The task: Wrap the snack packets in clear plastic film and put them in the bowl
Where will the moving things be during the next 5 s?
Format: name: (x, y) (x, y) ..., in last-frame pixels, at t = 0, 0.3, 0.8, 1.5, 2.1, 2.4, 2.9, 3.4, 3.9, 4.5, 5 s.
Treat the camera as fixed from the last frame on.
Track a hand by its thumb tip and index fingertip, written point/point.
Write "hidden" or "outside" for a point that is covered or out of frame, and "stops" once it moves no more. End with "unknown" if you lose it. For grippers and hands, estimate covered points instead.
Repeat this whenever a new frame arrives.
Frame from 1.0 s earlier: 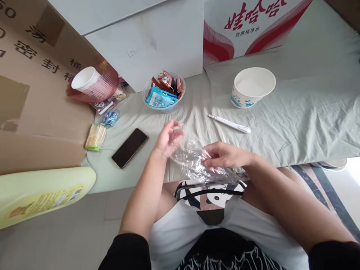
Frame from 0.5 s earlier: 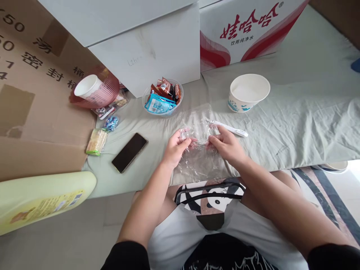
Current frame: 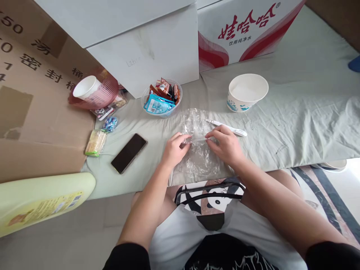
clear plastic film: (197, 143) (196, 157) (195, 144) (196, 148) (195, 134) (200, 135) (198, 142) (221, 87) (251, 90) (245, 88) (245, 88)
left hand: (189, 143)/(192, 137) (191, 144)/(187, 149) (188, 140)/(189, 139) (178, 136)/(181, 143) (182, 136)/(172, 129) (199, 144)/(193, 131) (197, 142)/(194, 142) (217, 95)/(208, 98) (238, 95)/(240, 99) (189, 89)/(194, 86) (157, 119)/(154, 114)
right hand: (209, 139)/(205, 137) (206, 140)/(208, 139) (204, 139)/(207, 142) (215, 132)/(212, 141) (207, 136)/(214, 138) (203, 143)/(209, 144) (198, 146)/(202, 133) (250, 112)/(252, 109) (268, 107)/(270, 104) (261, 109)/(262, 104) (225, 123)/(223, 120)

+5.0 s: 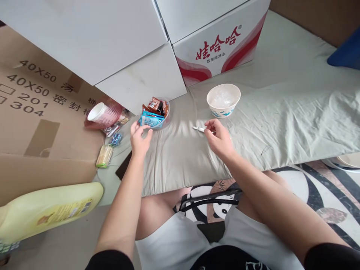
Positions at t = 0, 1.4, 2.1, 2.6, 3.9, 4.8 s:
clear plastic bowl of snack packets: (154, 114) (304, 74) (304, 34) (279, 2) hidden hidden
pink ribbed plastic bowl: (109, 116) (109, 116) (109, 116) (109, 116) (99, 124) (93, 125)
left hand: (151, 131)/(148, 127) (265, 109)/(250, 107) (265, 107)/(260, 98) (265, 107)/(263, 100) (130, 145)/(130, 148) (134, 146)/(132, 150)
right hand: (205, 131)/(204, 128) (276, 111)/(292, 106) (287, 50)/(298, 50) (262, 77)/(258, 71) (105, 123)/(95, 116) (94, 126)/(87, 119)

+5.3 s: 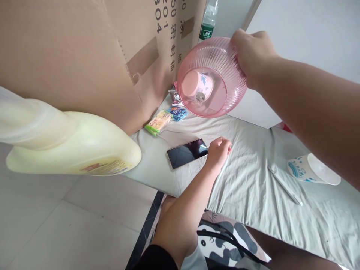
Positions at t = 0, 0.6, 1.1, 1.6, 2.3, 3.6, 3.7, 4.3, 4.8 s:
pink ribbed plastic bowl: (213, 78) (299, 120) (277, 138) stops
small white paper cup with blue print: (197, 86) (212, 111) (212, 111) (213, 113) (212, 109) (209, 111) stops
bunch of blue snack packets: (178, 113) (178, 113) (178, 113) (178, 113) (178, 113) (255, 151) (255, 159) (248, 160) (246, 163)
clear plastic film: hidden hidden hidden hidden hidden (257, 153) (259, 162) (257, 165) (253, 168)
left hand: (229, 144)/(230, 148) (219, 136)/(218, 135) (229, 139)/(227, 139) (222, 137)/(223, 140) (212, 135)/(211, 138) (250, 144)/(241, 145) (265, 164)/(254, 153) (257, 167)/(249, 156) (251, 168)/(242, 157)
right hand: (228, 43)/(228, 51) (326, 151)/(330, 137) (273, 154)/(273, 155) (230, 120)/(224, 114) (211, 119)/(208, 119) (268, 151)/(252, 151) (272, 162)/(254, 163) (292, 189)/(282, 186) (283, 190)/(276, 196)

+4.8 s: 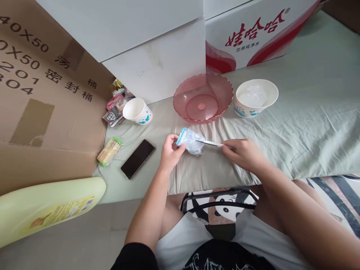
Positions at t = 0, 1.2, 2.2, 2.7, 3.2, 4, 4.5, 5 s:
bunch of blue snack packets: (188, 140) (199, 152) (204, 149) (205, 151) (204, 149) (209, 144) (213, 152) (209, 132)
clear plastic film: (192, 143) (188, 150) (185, 144) (200, 164) (196, 167) (190, 164) (202, 167) (197, 160)
white utility knife: (215, 144) (237, 141) stops
left hand: (187, 144)/(178, 139) (172, 139)/(172, 139) (183, 159)/(183, 163) (190, 158)/(189, 157) (193, 153)/(192, 155) (178, 141)/(175, 146) (177, 142)/(175, 146) (173, 142)/(171, 145)
right hand: (223, 147)/(224, 155) (217, 148)/(211, 150) (225, 152)/(222, 153) (216, 158)/(210, 153) (212, 160)/(202, 147) (209, 153)/(208, 145) (209, 150)/(211, 148) unknown

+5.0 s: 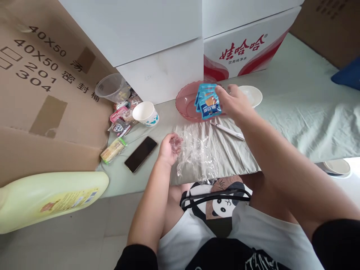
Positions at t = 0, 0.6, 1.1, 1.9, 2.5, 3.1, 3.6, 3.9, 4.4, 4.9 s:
bunch of blue snack packets: (207, 126) (203, 106) stops
clear plastic film: (197, 151) (195, 147) (196, 144) (201, 146) (201, 147) (205, 167) (204, 151) (205, 145) (205, 144) (203, 155)
left hand: (176, 135)/(175, 138) (187, 156)/(187, 146) (188, 148)/(192, 149) (175, 138)/(173, 139) (176, 141)/(172, 137) (192, 156)/(188, 139) (193, 138)/(198, 142) (200, 145)/(199, 142) (190, 148)/(197, 148) (190, 148)/(198, 150)

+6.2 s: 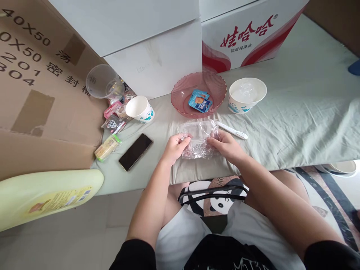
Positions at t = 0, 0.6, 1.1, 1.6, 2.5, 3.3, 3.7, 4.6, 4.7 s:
clear plastic film: (199, 140) (199, 138) (201, 134) (203, 139) (240, 84) (246, 93) (248, 96) stops
left hand: (193, 138)/(191, 138) (188, 137)/(184, 134) (200, 138)/(196, 133) (202, 139)/(200, 147) (235, 96)/(228, 100) (236, 103)/(243, 101) (251, 84)/(256, 85) (154, 128)/(148, 138) (135, 132)/(132, 138)
right hand: (204, 139)/(209, 141) (212, 130)/(215, 136) (205, 140)/(210, 141) (207, 135)/(212, 136) (240, 110)/(241, 112) (254, 109)/(252, 111) (249, 110)/(249, 113) (196, 147)/(209, 153) (197, 150)/(209, 155)

